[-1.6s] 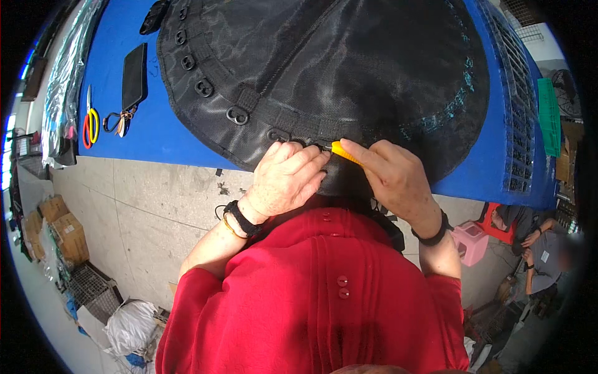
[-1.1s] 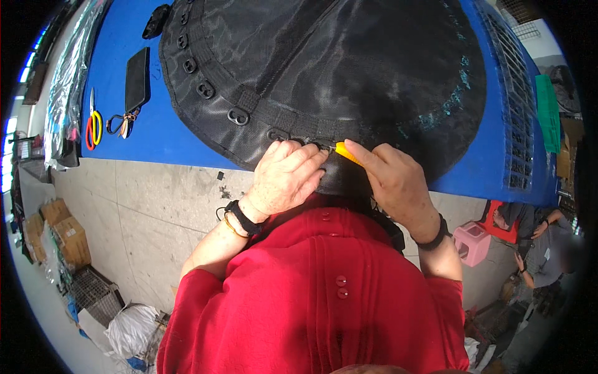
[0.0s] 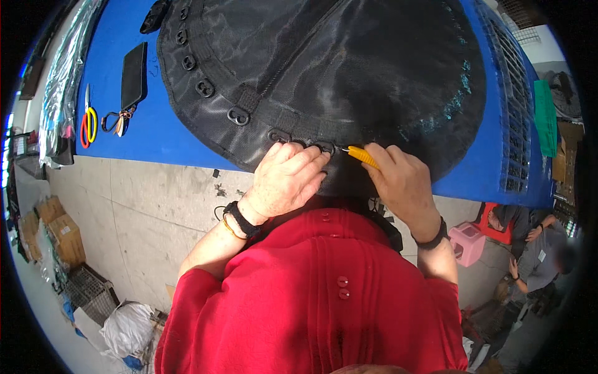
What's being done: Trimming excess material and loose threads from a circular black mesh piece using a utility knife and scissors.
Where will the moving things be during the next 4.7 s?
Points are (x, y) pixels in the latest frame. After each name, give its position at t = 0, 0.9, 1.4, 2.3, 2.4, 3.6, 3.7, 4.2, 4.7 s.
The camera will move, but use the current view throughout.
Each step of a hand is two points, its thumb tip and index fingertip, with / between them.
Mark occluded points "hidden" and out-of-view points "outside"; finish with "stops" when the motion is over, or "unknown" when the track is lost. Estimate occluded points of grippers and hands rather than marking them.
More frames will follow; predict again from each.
yellow utility knife: (363, 155) (348, 153) (344, 151) (362, 158) (363, 158) (346, 151) (349, 151) (363, 154) (353, 155)
right hand: (371, 168)/(371, 150) (358, 162)/(357, 147) (360, 163)/(356, 145) (367, 169)/(371, 155) (369, 171)/(372, 155) (363, 162)/(357, 142) (366, 163)/(361, 143) (373, 164)/(372, 149) (368, 166)/(364, 148)

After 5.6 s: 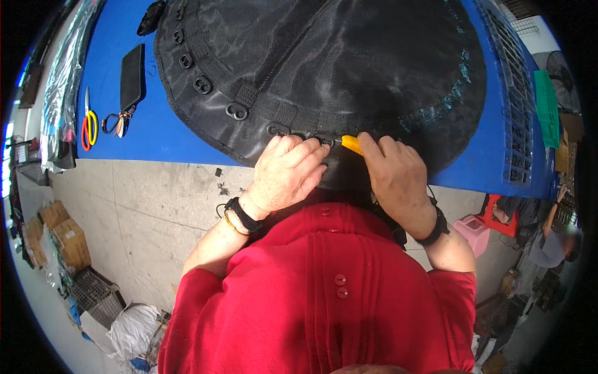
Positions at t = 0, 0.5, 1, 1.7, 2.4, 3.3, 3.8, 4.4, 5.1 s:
yellow utility knife: (353, 144) (385, 153) (409, 133) (414, 125) (418, 131) (418, 152) (422, 141) (420, 144) (370, 126)
left hand: (319, 171)/(327, 148) (305, 167)/(315, 151) (216, 186)/(220, 186) (229, 202)/(233, 197) (253, 197)/(259, 191) (244, 227)/(250, 222) (251, 224)/(257, 222) (215, 182)/(220, 185) (323, 176)/(336, 150)
right hand: (371, 156)/(365, 136) (385, 161)/(390, 148) (407, 139)/(406, 139) (412, 124)/(405, 131) (419, 126)/(413, 140) (419, 149)/(414, 161) (422, 138)/(416, 148) (409, 149)/(407, 133) (362, 131)/(369, 127)

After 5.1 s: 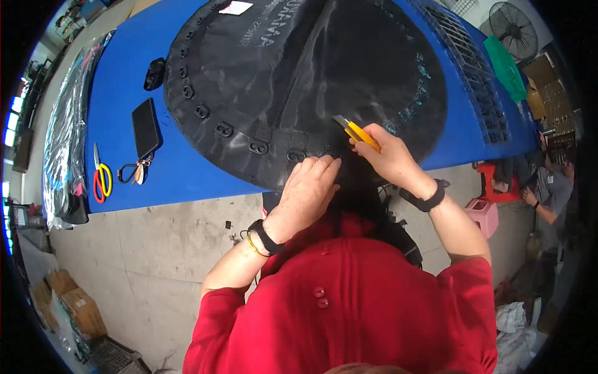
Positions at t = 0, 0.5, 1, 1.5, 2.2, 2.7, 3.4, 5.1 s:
yellow utility knife: (361, 136) (393, 128) (394, 133) (394, 140) (343, 143) (339, 141) (336, 140) (351, 140)
left hand: (335, 188)/(339, 161) (269, 187)/(247, 159) (251, 165)/(232, 141) (322, 177)/(325, 153) (330, 178)/(327, 150) (330, 179)/(328, 151) (332, 179)/(330, 151) (330, 174)/(328, 148)
right hand: (355, 141)/(360, 137) (390, 134)/(386, 129) (393, 135)/(386, 131) (391, 146)/(388, 122) (354, 151)/(342, 134) (359, 148)/(341, 131) (356, 145)/(339, 131) (359, 146)/(350, 130)

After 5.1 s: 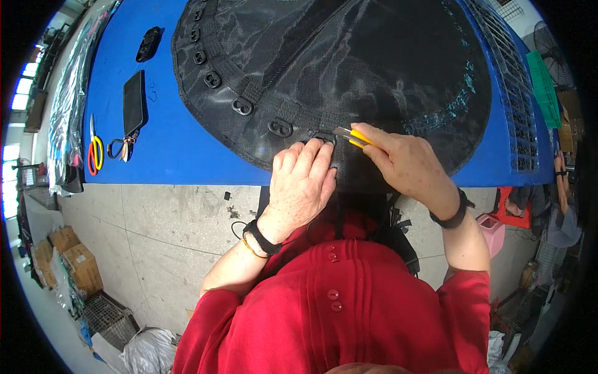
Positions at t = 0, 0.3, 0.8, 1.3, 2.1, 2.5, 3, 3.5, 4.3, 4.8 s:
yellow utility knife: (360, 139) (360, 140) (344, 137) (343, 137) (357, 143) (346, 138) (341, 138) (349, 142) (358, 143) (342, 138)
right hand: (368, 148)/(361, 126) (370, 151)/(361, 128) (369, 152)/(346, 127) (365, 152)/(342, 127) (378, 160)/(358, 133) (373, 155)/(350, 129) (364, 153)/(340, 128) (374, 159)/(352, 133) (382, 161)/(361, 134) (364, 151)/(341, 129)

